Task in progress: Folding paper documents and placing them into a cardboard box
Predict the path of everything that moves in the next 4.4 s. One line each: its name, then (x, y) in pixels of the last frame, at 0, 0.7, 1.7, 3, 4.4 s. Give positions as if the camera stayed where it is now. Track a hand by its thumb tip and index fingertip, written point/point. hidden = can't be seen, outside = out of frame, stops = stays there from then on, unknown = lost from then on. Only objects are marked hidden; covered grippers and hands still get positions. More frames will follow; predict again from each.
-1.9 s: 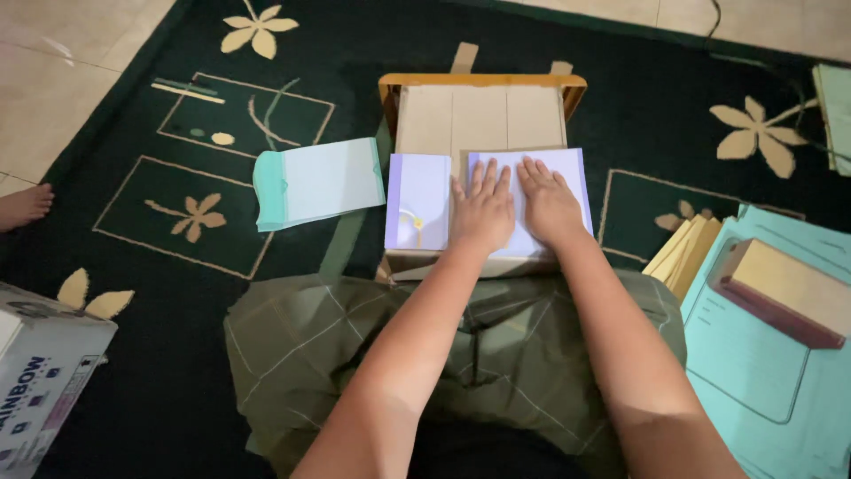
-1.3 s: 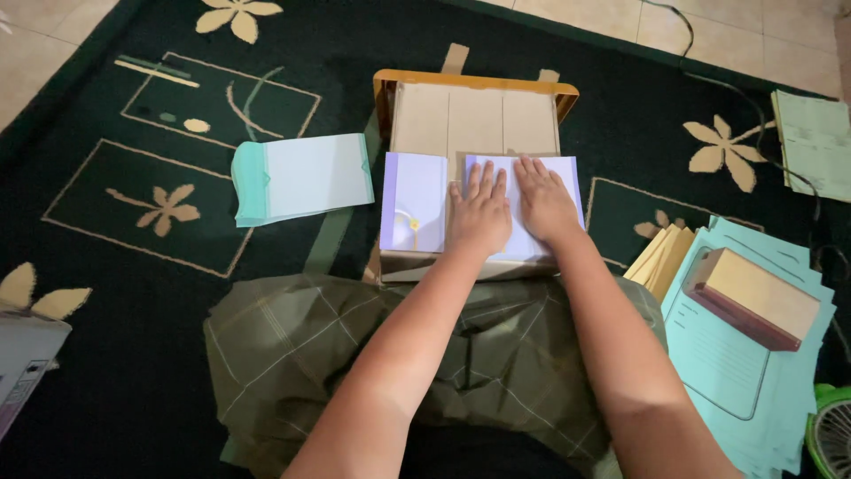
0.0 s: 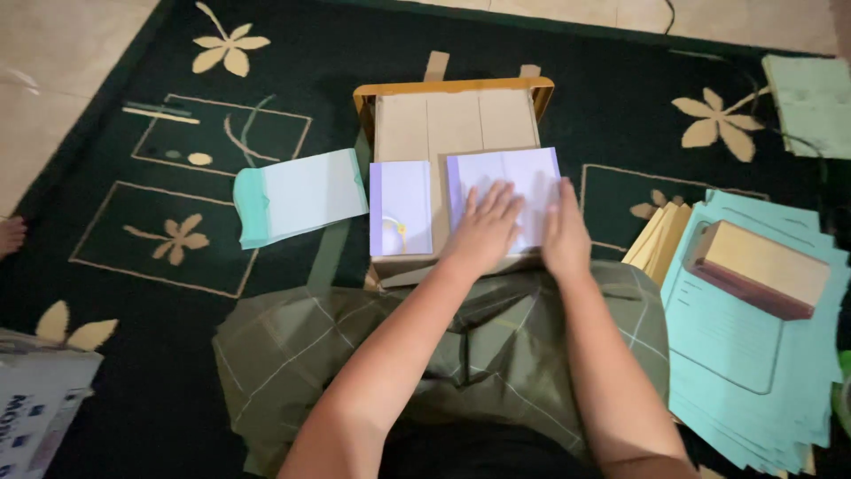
lavender paper sheet: (487, 200) (497, 200) (398, 204) (403, 210) (403, 210)
left hand: (519, 229)/(522, 200) (518, 253)/(526, 225) (392, 243)/(405, 211) (509, 220)/(516, 190) (513, 194)/(510, 181)
right hand: (553, 206)/(564, 178) (569, 202)/(564, 184) (547, 216)/(546, 195) (542, 217)/(545, 197) (535, 230)/(521, 208)

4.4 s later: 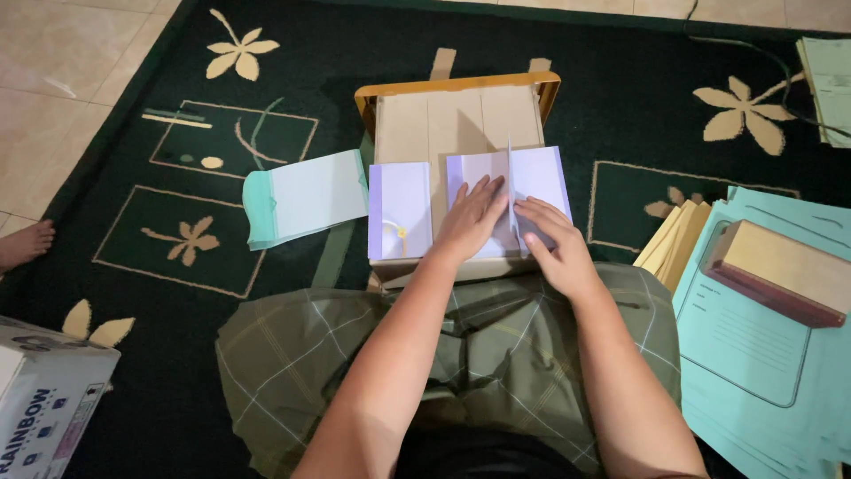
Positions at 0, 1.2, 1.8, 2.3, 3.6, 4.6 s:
lavender paper sheet: (497, 202) (484, 198) (480, 206) stops
left hand: (507, 196)/(507, 181) (499, 199)/(484, 178) (496, 201)/(488, 173) (486, 203)/(475, 170) (485, 199)/(476, 168) (514, 245)/(521, 226)
right hand: (527, 233)/(513, 210) (512, 234)/(510, 208) (512, 208)/(501, 179) (516, 219)/(503, 189) (522, 224)/(515, 198) (545, 213)/(532, 203)

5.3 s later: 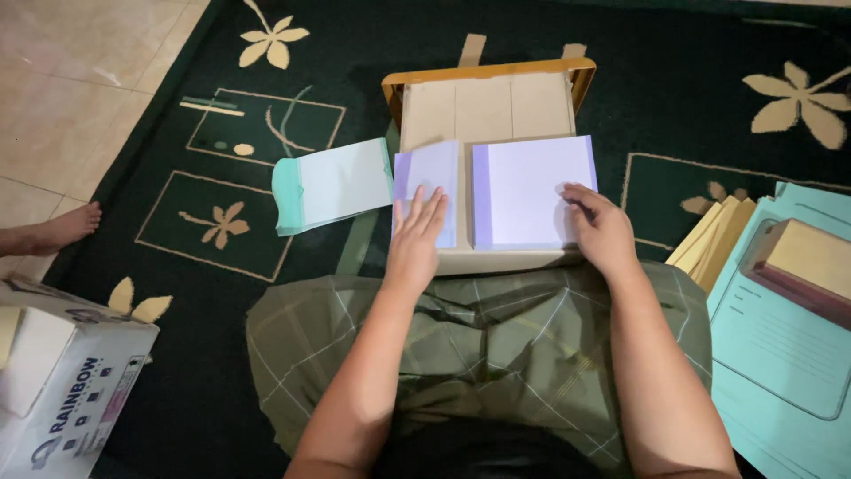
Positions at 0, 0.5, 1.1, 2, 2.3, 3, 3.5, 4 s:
lavender paper sheet: (533, 193) (533, 193) (531, 191) (520, 197) (514, 195) (507, 189) stops
left hand: (428, 238)/(445, 199) (433, 250)/(443, 219) (541, 210)/(543, 173) (532, 206)/(538, 177) (521, 177)/(526, 171) (524, 187)/(505, 168) (522, 194)/(520, 160) (513, 196)/(512, 162)
right hand: (574, 207)/(562, 196) (571, 208)/(561, 197) (567, 213)/(556, 197) (534, 234)/(551, 188) (533, 238)/(535, 203) (546, 222)/(531, 193) (543, 226)/(528, 202) (538, 170)/(524, 141)

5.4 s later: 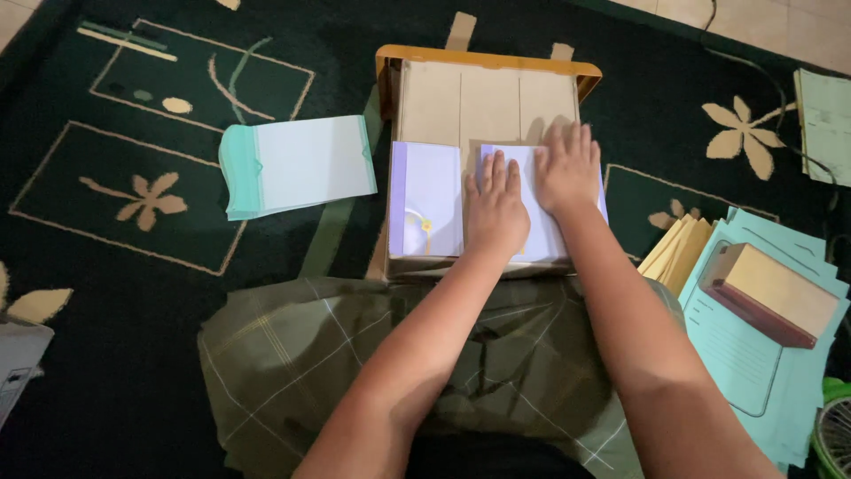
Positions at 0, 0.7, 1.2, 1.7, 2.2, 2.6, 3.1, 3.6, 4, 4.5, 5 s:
lavender paper sheet: (511, 202) (515, 201) (525, 203) (526, 201) (520, 199) (461, 176) (429, 197) (447, 197) (459, 213) (424, 199) (431, 196)
left hand: (514, 201)/(513, 165) (513, 197)/(515, 163) (569, 271)/(571, 235) (553, 264)/(563, 238) (520, 244)/(538, 227) (465, 230)/(489, 200) (445, 252)/(457, 219) (479, 254)/(482, 207) (469, 241)/(456, 224) (422, 152)/(369, 168) (410, 139)/(400, 186)
right hand: (538, 148)/(556, 126) (542, 223)/(553, 188) (627, 216)/(602, 204) (636, 217)/(602, 210) (639, 220)/(602, 213) (642, 220)/(595, 214) (638, 222)/(592, 218) (564, 222)/(566, 217) (579, 235)/(573, 218) (569, 233)/(574, 227) (576, 233)/(582, 227)

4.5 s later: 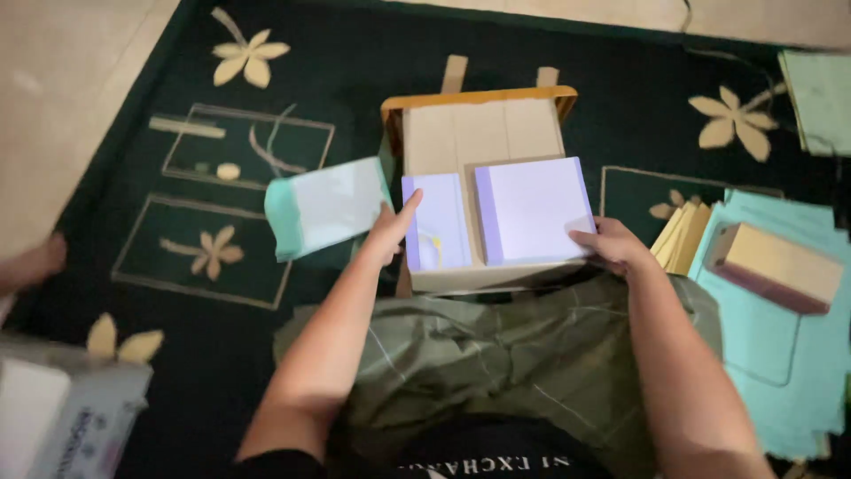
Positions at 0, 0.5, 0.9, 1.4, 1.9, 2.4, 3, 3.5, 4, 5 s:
lavender paper sheet: (435, 222) (439, 219) (439, 248) (431, 252) stops
lavender paper sheet: (535, 212) (538, 205) (545, 233) (540, 247) (539, 242) (534, 232) (503, 236) (499, 242) stops
cardboard box work stand with orange frame: (484, 165) (486, 164) (486, 186) (479, 193) stops
left hand: (425, 185)/(386, 203) (411, 178)/(411, 214) (419, 214)/(420, 255) (538, 242)/(533, 212) (547, 253)/(538, 217) (539, 247)/(537, 224) (516, 222)/(501, 182) (515, 243)/(506, 210) stops
right hand: (567, 235)/(573, 229) (572, 234)/(580, 228) (570, 259)/(575, 252) (568, 265)/(573, 254) (580, 264)/(596, 241) (560, 275)/(567, 247) (538, 266)/(535, 258) (528, 236)/(518, 205) (534, 256)/(526, 224) (523, 245)/(523, 214)

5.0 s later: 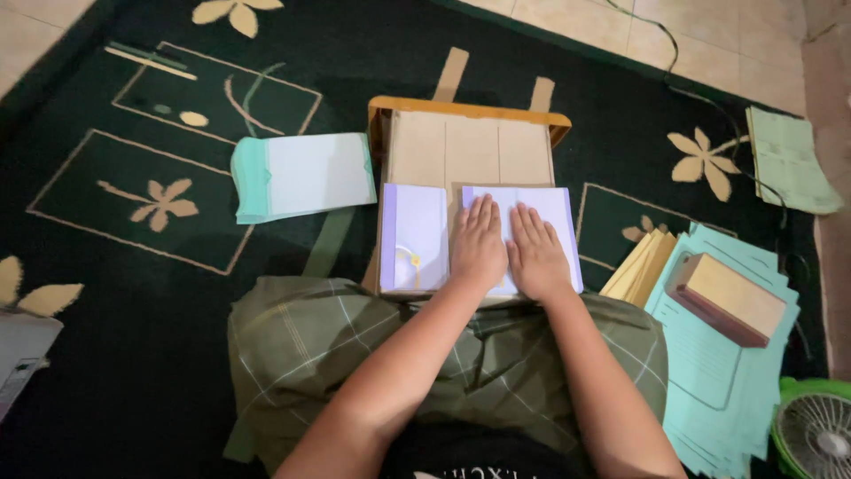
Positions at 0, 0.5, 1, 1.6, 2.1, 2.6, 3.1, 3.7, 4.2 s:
lavender paper sheet: (493, 241) (494, 242) (496, 242) (500, 242) (510, 244) (501, 242) (440, 223) (419, 234) (416, 240)
left hand: (500, 242)/(494, 204) (495, 238)/(493, 206) (495, 237)/(494, 207) (507, 242)/(508, 211) (537, 290)/(533, 264) (510, 283)/(531, 249) (448, 267)/(474, 233) (443, 286)/(442, 251) (526, 247)/(521, 214)
right hand: (509, 245)/(513, 213) (505, 231)/(509, 201) (518, 228)/(532, 202) (561, 249)/(562, 244) (565, 250)/(563, 244) (564, 248)/(564, 244) (561, 248)/(563, 244) (564, 249)/(566, 244) (558, 249)/(559, 255)

